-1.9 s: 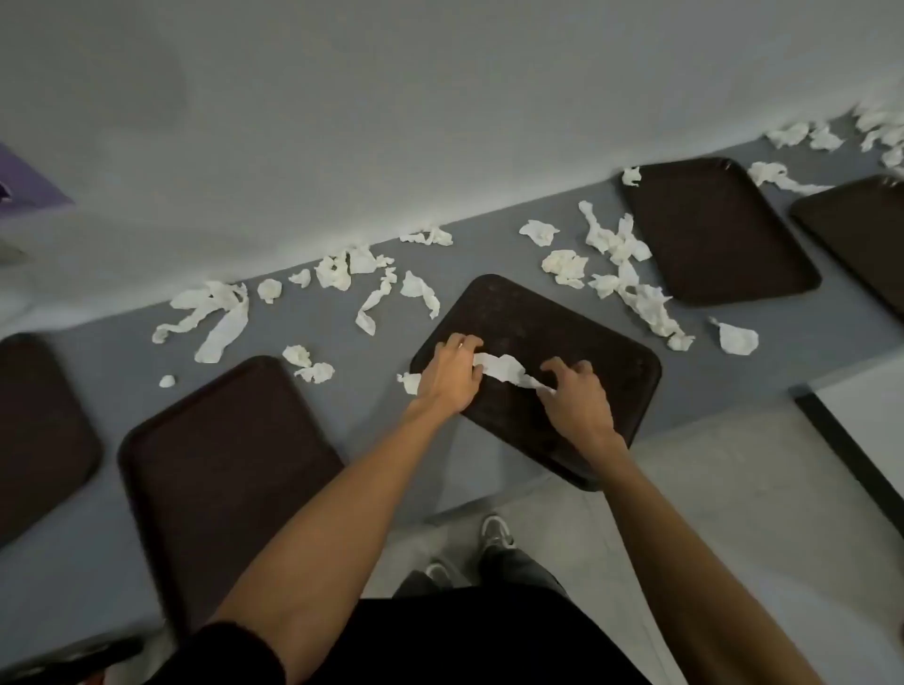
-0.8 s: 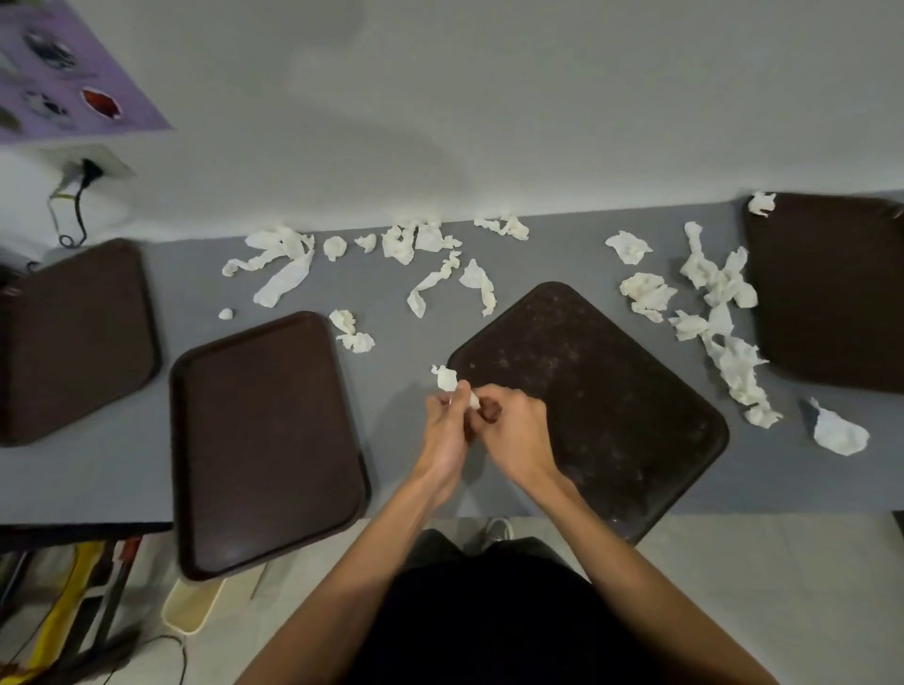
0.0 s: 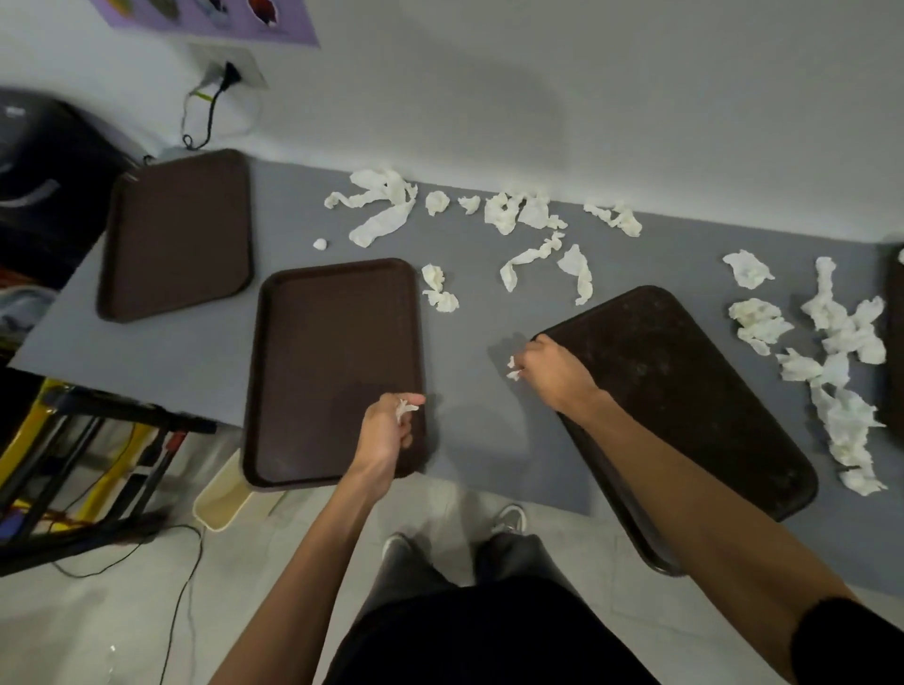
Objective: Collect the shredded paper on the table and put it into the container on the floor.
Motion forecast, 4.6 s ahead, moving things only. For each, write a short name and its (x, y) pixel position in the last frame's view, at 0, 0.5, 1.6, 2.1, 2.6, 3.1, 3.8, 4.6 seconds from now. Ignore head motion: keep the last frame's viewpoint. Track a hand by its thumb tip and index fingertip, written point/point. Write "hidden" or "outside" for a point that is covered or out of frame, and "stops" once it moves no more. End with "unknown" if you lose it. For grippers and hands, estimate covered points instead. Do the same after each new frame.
white paper strip: (405, 410) (188, 468) (197, 507) hidden hidden hidden hidden hidden
small ragged white paper scrap: (513, 369) (295, 413) (249, 475) hidden hidden hidden hidden hidden
small crumpled white paper scrap: (444, 301) (444, 301) (444, 301) (444, 301) (444, 301) (444, 301) (445, 320) (335, 316)
left hand: (394, 408)/(424, 408) (186, 469)/(187, 458) (203, 506)/(201, 502) (139, 510)/(136, 499) (7, 476)/(10, 458) (209, 399)/(212, 388) (324, 336)/(330, 327) (321, 310)/(327, 298)
right hand: (530, 370)/(523, 368) (265, 434)/(256, 429) (238, 476)/(231, 477) (163, 485)/(160, 471) (52, 462)/(53, 442) (324, 375)/(318, 360) (453, 327)/(452, 325) (400, 293)/(390, 286)

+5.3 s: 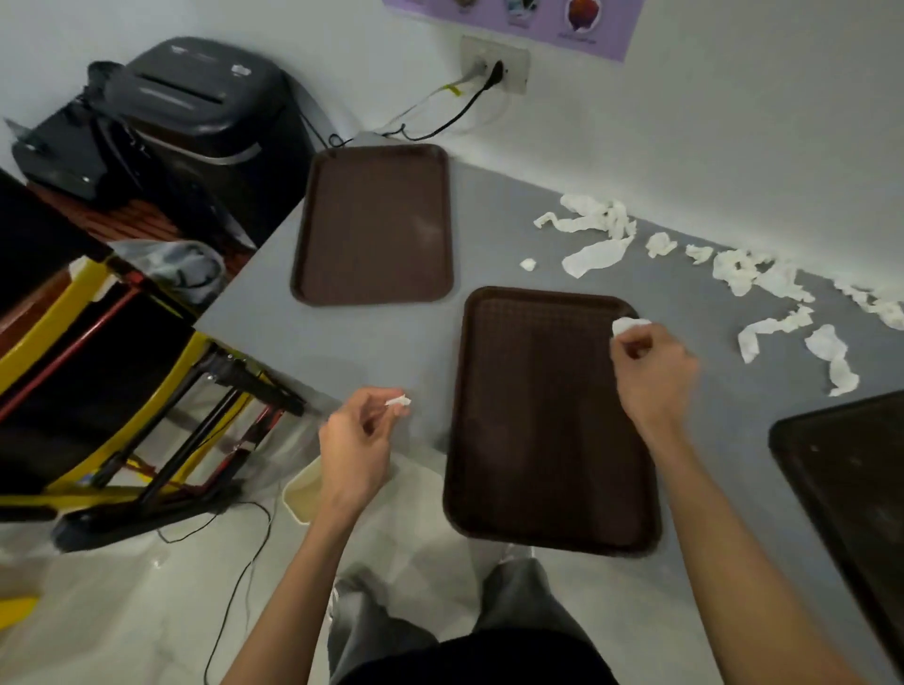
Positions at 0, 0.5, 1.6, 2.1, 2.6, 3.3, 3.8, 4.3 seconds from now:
small crumpled white paper scrap: (398, 403) (199, 479) hidden hidden hidden hidden hidden hidden
small white paper wad: (629, 326) (300, 468) hidden hidden hidden hidden hidden hidden
tiny white paper ball: (528, 264) (528, 264) (528, 264) (528, 264) (528, 264) (528, 264) (519, 276) (482, 268)
left hand: (403, 404)/(400, 394) (187, 482)/(192, 480) (291, 505)/(288, 488) (196, 490)/(199, 465) (234, 433)/(242, 410) (504, 277)/(515, 274) (511, 275)/(520, 274) (480, 274)/(487, 264)
right hand: (621, 342)/(623, 343) (287, 490)/(288, 478) (312, 492)/(312, 478) (234, 479)/(232, 454) (327, 441)/(329, 414) (582, 326)/(583, 308) (597, 306)/(598, 291) (592, 278)/(590, 275)

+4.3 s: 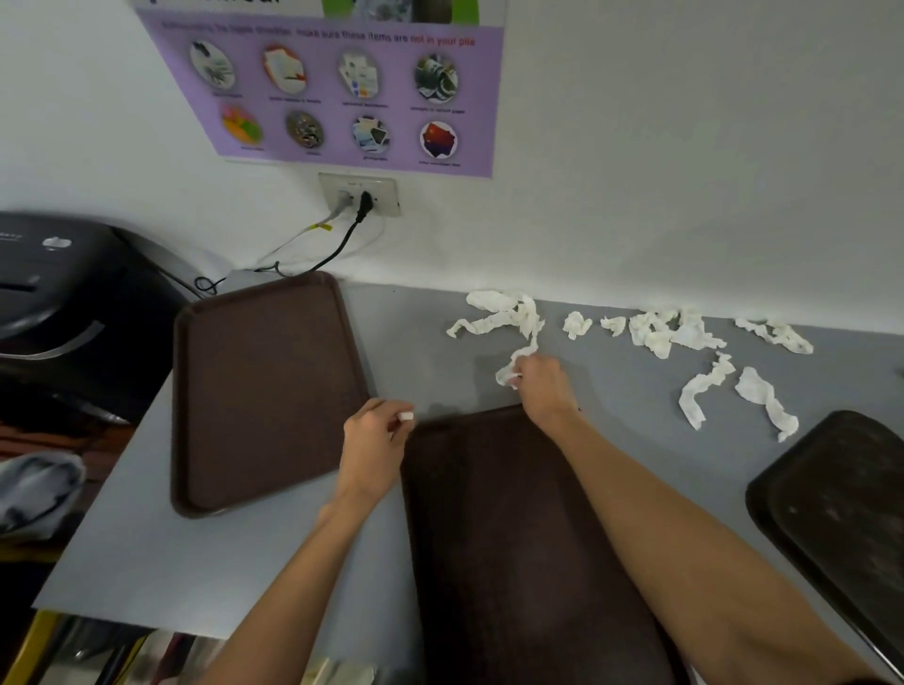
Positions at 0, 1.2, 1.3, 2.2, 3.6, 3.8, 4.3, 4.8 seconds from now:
tiny white paper ball: (405, 417) outside outside hidden hidden hidden hidden hidden
wide white paper strip: (516, 366) outside outside (279, 678) hidden hidden hidden hidden
long twisted white paper strip: (480, 325) (480, 325) (480, 325) (480, 325) (480, 325) (480, 325) (480, 325) (485, 348)
left hand: (405, 426)/(410, 412) outside outside outside outside/(279, 659) (359, 589)/(365, 562) (457, 358)/(470, 335) (447, 375)/(459, 377)
right hand: (523, 382)/(520, 378) outside outside (284, 682)/(283, 667) outside/(437, 670) (502, 593)/(497, 562) (531, 484)/(535, 458) (511, 461)/(518, 435)

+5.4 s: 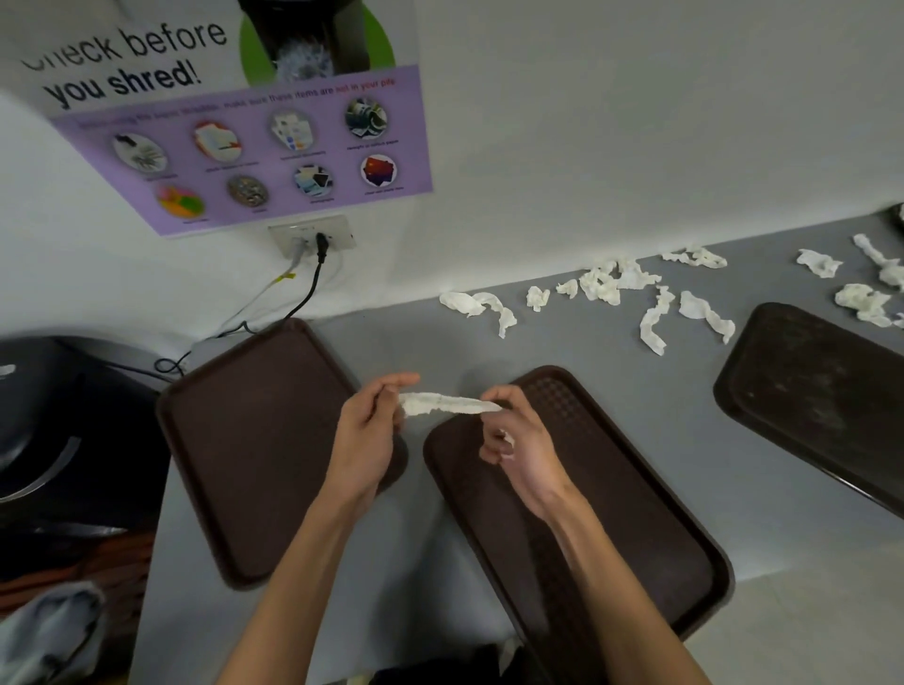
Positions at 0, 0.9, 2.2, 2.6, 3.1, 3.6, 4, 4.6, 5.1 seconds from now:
long twisted white paper strip: (446, 404) (426, 387) (302, 682) outside hidden hidden hidden hidden hidden
bent white paper strip: (479, 305) (479, 305) (406, 508) outside outside outside hidden hidden hidden
left hand: (391, 388)/(418, 383) (434, 374)/(459, 390) (296, 646)/(315, 681) outside outside outside outside outside outside
right hand: (486, 419)/(484, 408) (458, 423)/(434, 394) (416, 520)/(416, 513) outside outside outside outside outside outside/(773, 670)

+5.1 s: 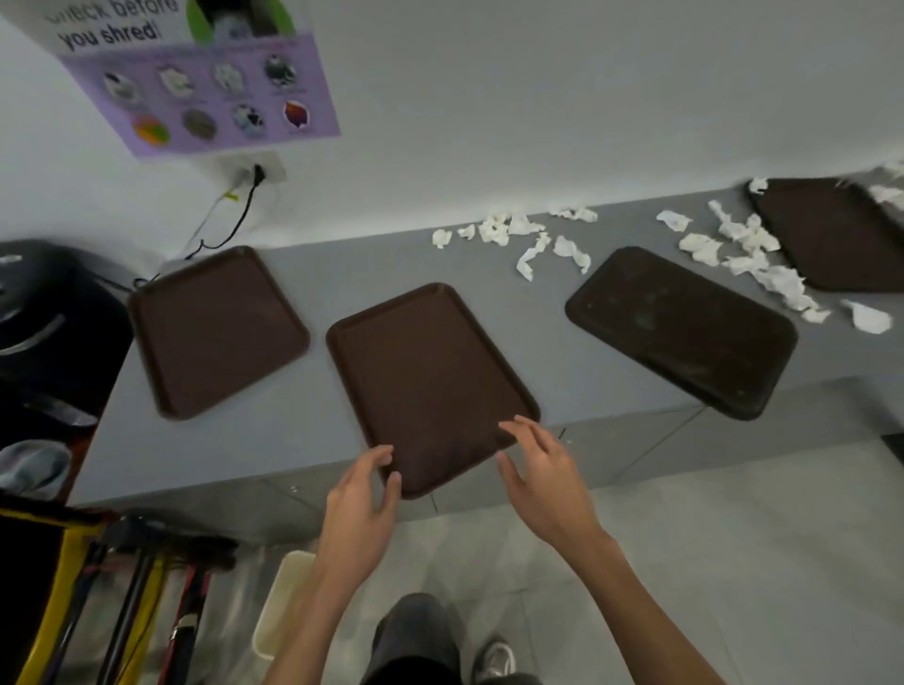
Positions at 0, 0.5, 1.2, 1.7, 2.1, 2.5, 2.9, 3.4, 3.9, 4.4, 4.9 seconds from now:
thin twisted white paper strip: (531, 254) (531, 254) (534, 257) (513, 286) (440, 339) (295, 475) (191, 616) (267, 625) hidden hidden hidden
short twisted white paper strip: (572, 253) (572, 253) (572, 253) (563, 256) (480, 287) (318, 443) (237, 582) (287, 590) hidden hidden hidden
left hand: (393, 478)/(389, 453) (494, 325)/(497, 311) (533, 285)/(534, 273) (502, 278)/(510, 275) (443, 324)/(430, 326) (273, 498)/(279, 495) (191, 619)/(182, 619) (267, 621)/(266, 638) (282, 628)/(255, 632) (189, 650)/(162, 638) (202, 510)/(180, 484)
right hand: (501, 453)/(505, 426) (566, 336)/(568, 313) (607, 259)/(599, 243) (575, 252)/(569, 255) (483, 289)/(480, 285) (320, 452)/(316, 445) (226, 591)/(224, 589) (286, 593)/(280, 600) (291, 604)/(280, 590) (205, 592)/(194, 572) (284, 453)/(278, 426)

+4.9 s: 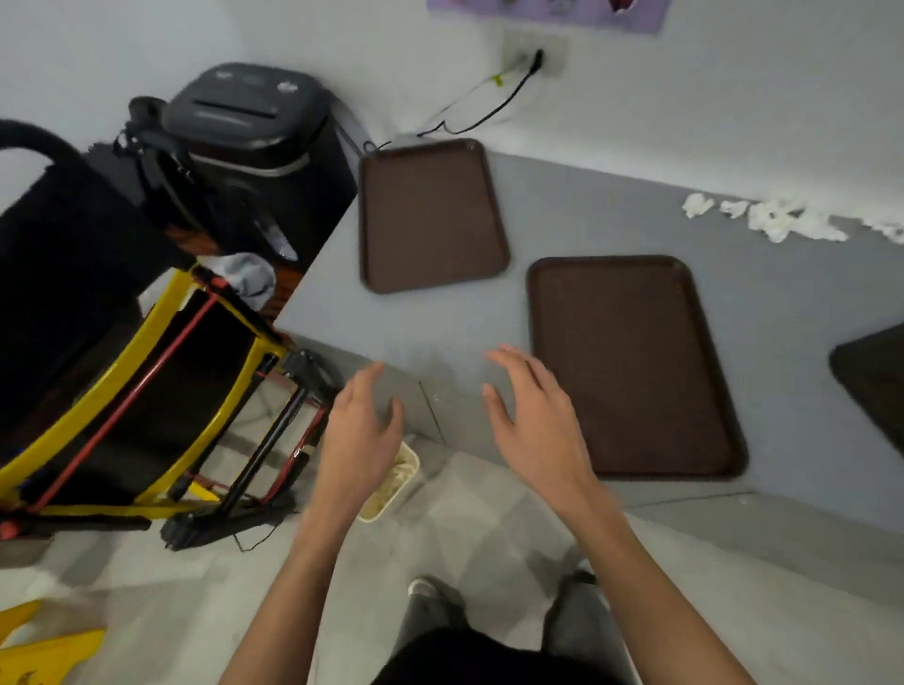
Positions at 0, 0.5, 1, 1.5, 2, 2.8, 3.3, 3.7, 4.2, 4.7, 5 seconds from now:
crumpled white paper wad: (767, 217) (767, 217) (765, 215) (770, 305) (802, 263) (733, 282) (618, 307) (387, 413) (344, 489) (371, 494) hidden
flat white paper scrap: (816, 226) (816, 226) (816, 226) (816, 226) (816, 226) (796, 288) (678, 280) (414, 399) (366, 466) (381, 468) hidden
left hand: (397, 400)/(386, 366) (687, 279)/(681, 256) (754, 259)/(755, 243) (766, 271)/(775, 264) (838, 251)/(852, 234) (762, 269)/(774, 255) (642, 302)/(641, 293) (389, 415)/(388, 400) (344, 489)/(340, 487) (364, 497)/(365, 493) (366, 493)/(362, 484)
right hand: (492, 387)/(494, 356) (780, 279)/(776, 261) (797, 253)/(781, 223) (806, 311)/(794, 298) (868, 246)/(853, 248) (826, 299)/(811, 289) (687, 294)/(690, 283) (428, 410)/(423, 401) (377, 477)/(373, 470) (392, 472)/(389, 467) (386, 470)/(384, 460)

